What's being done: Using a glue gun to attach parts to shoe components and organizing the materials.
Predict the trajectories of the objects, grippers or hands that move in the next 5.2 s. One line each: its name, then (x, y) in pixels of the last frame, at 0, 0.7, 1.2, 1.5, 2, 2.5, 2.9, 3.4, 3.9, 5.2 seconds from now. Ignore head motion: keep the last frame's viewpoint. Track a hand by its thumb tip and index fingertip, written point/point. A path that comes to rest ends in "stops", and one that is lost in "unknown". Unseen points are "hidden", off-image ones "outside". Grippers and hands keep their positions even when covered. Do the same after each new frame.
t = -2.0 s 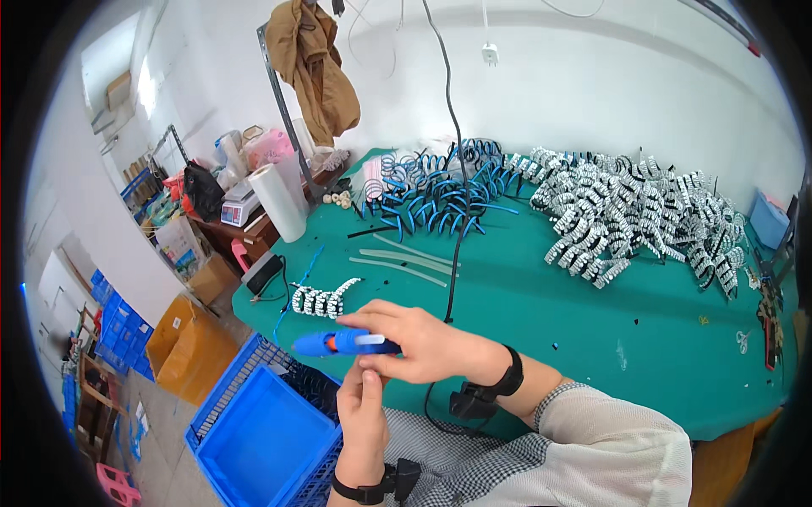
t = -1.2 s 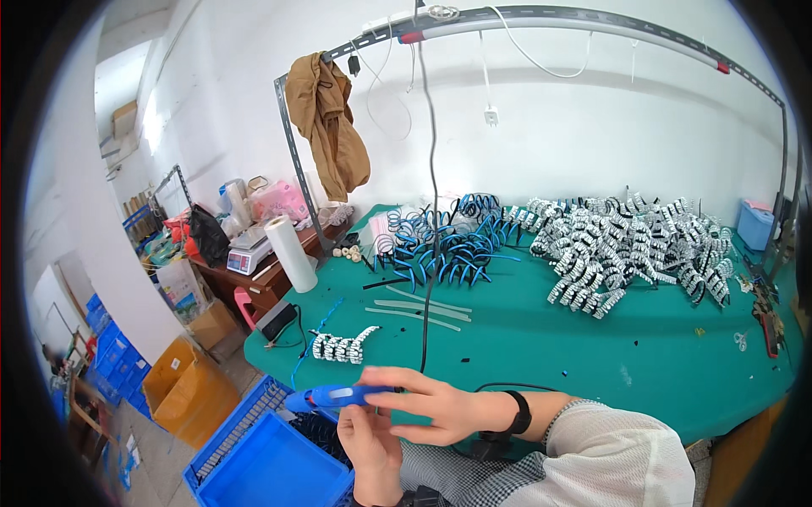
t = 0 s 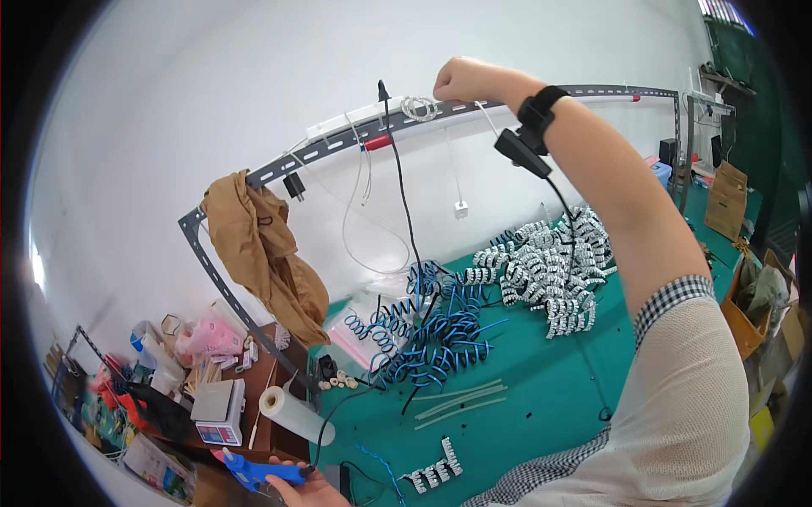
blue hot glue gun: (254, 473) (253, 432) (239, 361) (248, 178) (294, 101) (289, 105) (280, 109) (274, 112) (292, 103) (293, 106)
left hand: (270, 477)/(269, 463) (275, 444)/(282, 428) (255, 371)/(257, 360) (281, 181)/(277, 185) (319, 118)/(310, 126) (323, 127)/(317, 132) (311, 122)/(309, 124) (308, 117)/(303, 119) (327, 125)/(317, 117) (325, 127)/(319, 127)
right hand: (443, 96)/(448, 100) (379, 102)/(382, 102) (383, 104)/(385, 102) (386, 106)/(387, 103) (387, 105)/(386, 104) (387, 104)/(385, 102) (390, 103)/(388, 102) (393, 95)/(390, 102) (384, 98)/(398, 101) (366, 93)/(367, 93)

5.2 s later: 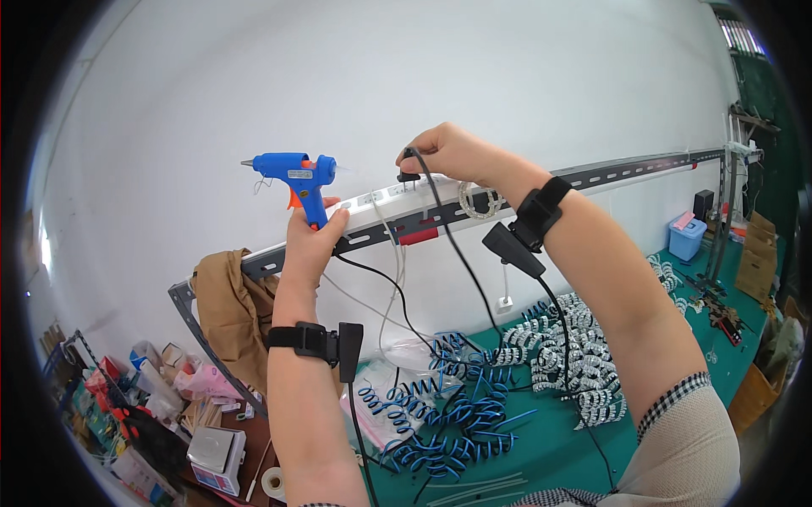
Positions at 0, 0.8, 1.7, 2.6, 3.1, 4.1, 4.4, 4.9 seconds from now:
blue hot glue gun: (301, 174) (300, 173) (304, 172) (299, 175) (281, 181) (307, 168) (312, 166) (312, 152)
black power plug with cord: (409, 167) (391, 169) (401, 170) (399, 183) stops
left hand: (345, 210)/(336, 202) (344, 209)/(336, 203) (346, 210)/(336, 202) (343, 212)/(334, 203) (323, 199)/(307, 184) (347, 202)/(338, 197) (343, 202)/(335, 192) (345, 204)/(337, 183)
right hand: (402, 166)/(403, 163) (391, 172)/(396, 172) (398, 170)/(402, 170) (435, 210)/(421, 178) (449, 215)/(427, 180) stops

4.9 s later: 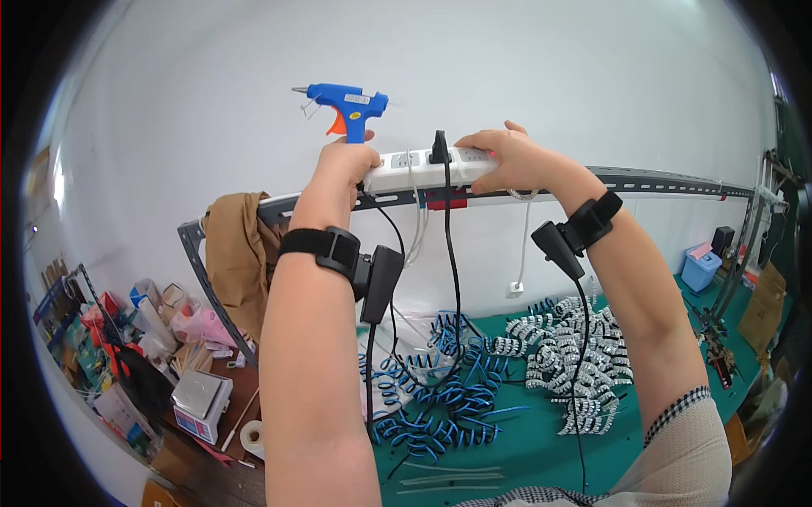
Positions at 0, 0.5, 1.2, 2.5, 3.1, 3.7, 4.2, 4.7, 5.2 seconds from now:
blue hot glue gun: (351, 104) (341, 101) (234, 252) outside (298, 454) (260, 420) (260, 423) (256, 433) (256, 433)
left hand: (378, 160)/(372, 139) (378, 150)/(365, 133) (319, 251)/(312, 238) (437, 505)/(444, 496) outside outside outside outside unknown
right hand: (480, 192)/(462, 151) (483, 187)/(470, 148) (488, 184)/(471, 151) outside/(437, 503) (338, 477)/(340, 463) (282, 437)/(289, 428) (285, 433)/(275, 408) outside outside

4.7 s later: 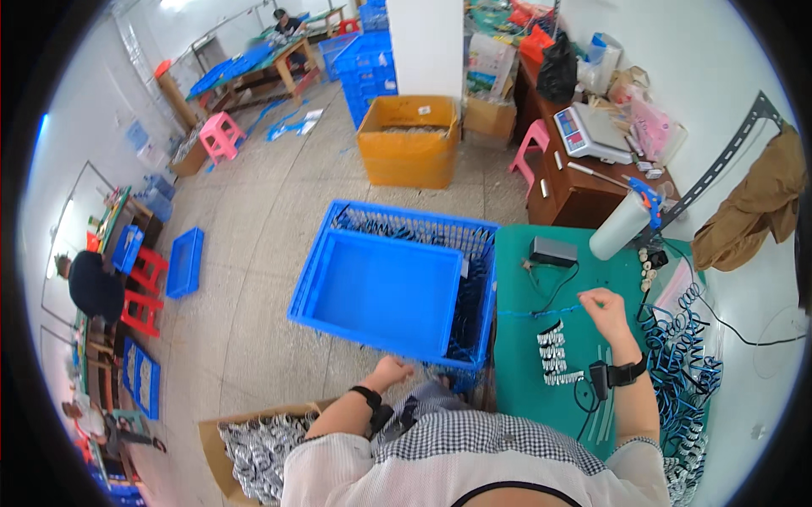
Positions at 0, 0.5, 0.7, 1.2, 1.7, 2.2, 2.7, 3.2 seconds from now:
left hand: (414, 367)/(410, 375) (360, 375)/(362, 374) (336, 371)/(338, 371) (279, 366)/(280, 364) (314, 342)/(312, 342) (314, 360)/(309, 361) (323, 349)/(317, 350) (356, 335)/(351, 341)
right hand: (586, 300)/(584, 298) (532, 346)/(530, 340) (457, 368)/(455, 361) (519, 351)/(516, 353) (656, 276)/(652, 281) (647, 262)/(660, 260) (649, 262)/(656, 267) (651, 261)/(656, 260)

